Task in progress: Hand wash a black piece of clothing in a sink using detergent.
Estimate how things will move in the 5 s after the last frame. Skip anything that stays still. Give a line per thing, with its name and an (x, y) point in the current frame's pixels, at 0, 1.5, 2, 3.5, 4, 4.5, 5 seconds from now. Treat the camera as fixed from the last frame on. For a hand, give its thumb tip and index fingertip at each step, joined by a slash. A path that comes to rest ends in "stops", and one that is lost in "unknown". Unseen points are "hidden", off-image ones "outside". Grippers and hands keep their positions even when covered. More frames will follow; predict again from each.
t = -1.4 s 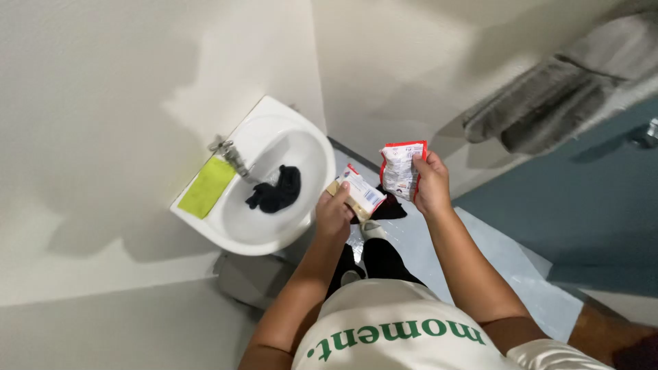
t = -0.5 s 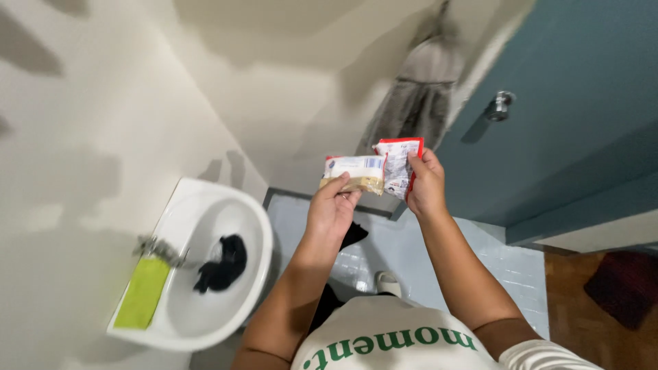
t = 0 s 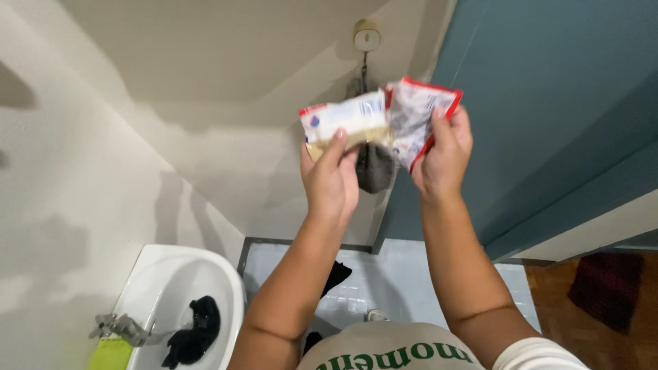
red-edged white detergent packet: (419, 120) (464, 17) (355, 126) (70, 340) (53, 362) outside (28, 362)
left hand: (344, 133)/(320, 123) outside (326, 147)/(307, 124) outside/(102, 368) outside outside outside
right hand: (439, 110)/(440, 102) (502, 13)/outside (382, 111)/(378, 109) (86, 349)/(83, 324) (64, 362)/(45, 363) (40, 364)/outside (39, 354)/(26, 355)

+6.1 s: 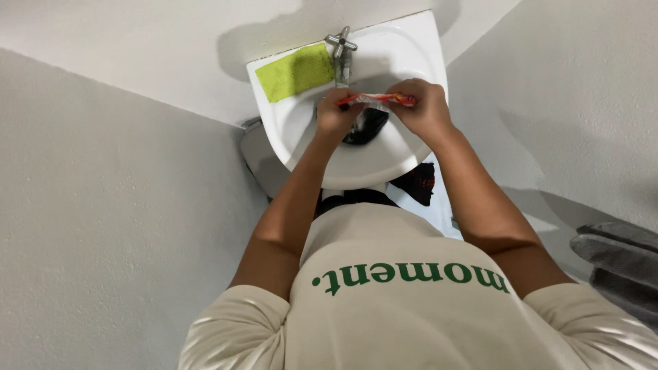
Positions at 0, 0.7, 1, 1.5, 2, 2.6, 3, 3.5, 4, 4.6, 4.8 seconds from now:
red-edged white detergent packet: (376, 101) (386, 115) (391, 113) (433, 106) (424, 112) (391, 35) (385, 30) stops
chrome cross-shaped faucet handle: (341, 42) (341, 42) (341, 42) (341, 42) (341, 42) (341, 42) (341, 42) (324, 49) (324, 47) (334, 42) (334, 42)
left hand: (365, 105)/(361, 97) (389, 120)/(382, 89) (385, 108)/(383, 87) (404, 136)/(392, 113) (402, 117)/(392, 111) (317, 118)/(319, 114) (321, 133)/(318, 126) (326, 118)/(328, 102) (334, 107)/(337, 106) (348, 101)/(346, 110) (334, 110)/(335, 121)
right hand: (391, 105)/(390, 97) (399, 105)/(392, 102) (402, 104)/(396, 97) (432, 98)/(415, 92) (408, 120)/(412, 107) (401, 44)/(398, 33) (407, 59)/(427, 40) (334, 55)/(323, 37) (339, 58)/(325, 34) (340, 92)/(341, 101) (332, 99)/(332, 97)

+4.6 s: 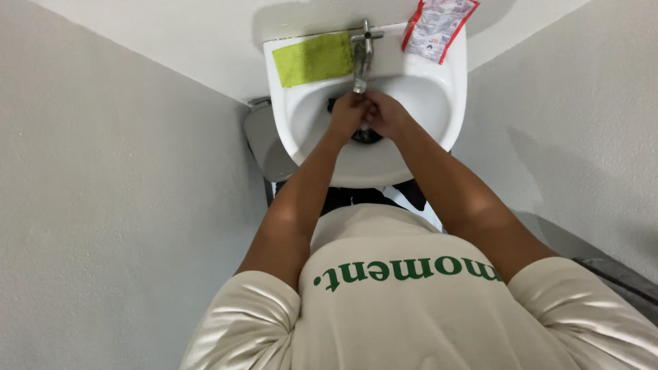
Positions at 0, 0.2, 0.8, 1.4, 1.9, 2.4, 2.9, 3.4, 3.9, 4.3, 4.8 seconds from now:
black piece of clothing: (366, 132) (366, 132) (366, 132) (366, 132) (366, 132) (365, 125) (363, 132) (365, 128) (358, 146) (362, 134) (357, 151)
chrome cross-shaped faucet handle: (367, 36) (367, 36) (367, 36) (371, 37) (371, 36) (372, 51) stops
left hand: (372, 101)/(369, 109) (356, 107)/(356, 119) (363, 106)/(364, 101) (357, 102)/(359, 96) (357, 102)/(356, 89) (353, 130)/(343, 120) (350, 139)/(346, 135) (344, 136)/(337, 128) (346, 156)/(348, 146) (346, 143)/(339, 141) (348, 141)/(345, 140)
right hand: (366, 90)/(366, 99) (357, 96)/(358, 94) (375, 63)/(382, 33) (373, 57)/(374, 34) (372, 56)/(375, 31) (373, 145)/(383, 114) (369, 143)/(373, 135) (386, 136)/(388, 118) (371, 151)/(367, 143) (382, 130)/(383, 119) (375, 150)/(363, 143)

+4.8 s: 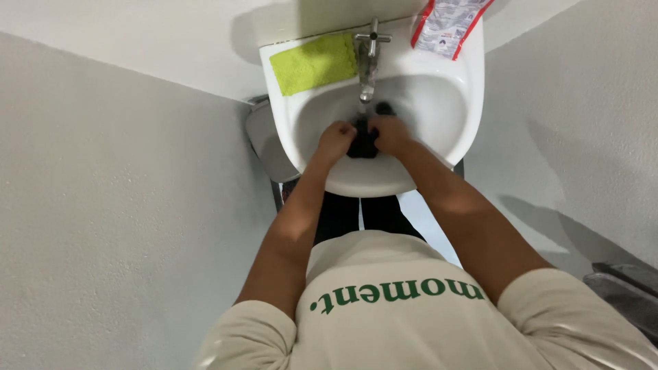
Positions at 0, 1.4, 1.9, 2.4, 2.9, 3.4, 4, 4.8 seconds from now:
black piece of clothing: (362, 139) (364, 121) (363, 131) (363, 136) (372, 127) (364, 127) (375, 128) (356, 128)
left hand: (353, 128)/(350, 127) (349, 138)/(346, 137) (342, 135)/(334, 125) (364, 139)/(351, 132) (347, 129)/(341, 116) (354, 117)/(344, 123) (367, 113)/(361, 119) (327, 119)/(320, 109)
right hand: (382, 136)/(370, 129) (385, 134)/(383, 125) (385, 120)/(383, 107) (378, 134)/(372, 126) (407, 116)/(406, 112) (368, 130)/(377, 121) (379, 114)/(390, 122) (374, 143)/(385, 119)

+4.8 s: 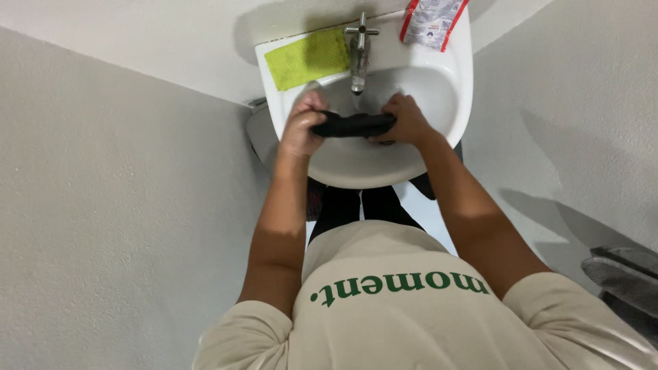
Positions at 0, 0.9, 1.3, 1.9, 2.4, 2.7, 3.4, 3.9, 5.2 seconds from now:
black piece of clothing: (354, 125) (364, 118) (369, 121) (386, 100) (373, 118) (367, 120) (378, 126) (366, 125) (362, 111)
left hand: (324, 117)/(317, 108) (339, 131)/(339, 115) (348, 133)/(348, 126) (337, 105)/(328, 98) (350, 121)/(350, 117) (349, 130)/(350, 119) (337, 139)/(342, 122) (352, 135)/(353, 123) (349, 116)/(348, 103)
right hand: (373, 141)/(383, 116) (381, 122)/(382, 100) (389, 124)/(385, 113) (447, 69)/(435, 66) (399, 107)/(384, 97) (387, 134)/(384, 113) (431, 112)/(428, 94) (380, 129)/(379, 119) (390, 116)/(390, 99)

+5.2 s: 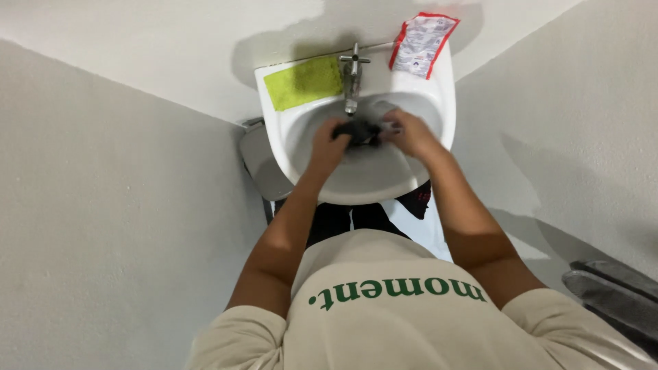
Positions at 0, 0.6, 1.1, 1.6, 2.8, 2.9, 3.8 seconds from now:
black piece of clothing: (359, 132) (360, 139) (356, 140) (358, 156) (369, 142) (367, 141) (375, 144)
left hand: (346, 136)/(345, 124) (337, 150)/(338, 137) (323, 130)/(324, 126) (342, 161)/(342, 155) (368, 142)/(368, 143) (373, 154)/(363, 155) (363, 123)/(368, 140)
right hand: (385, 137)/(385, 121) (380, 137)/(372, 120) (392, 138)/(386, 129) (375, 152)/(370, 148) (360, 121)/(375, 127) (369, 138)/(371, 122) (369, 114)/(378, 126)

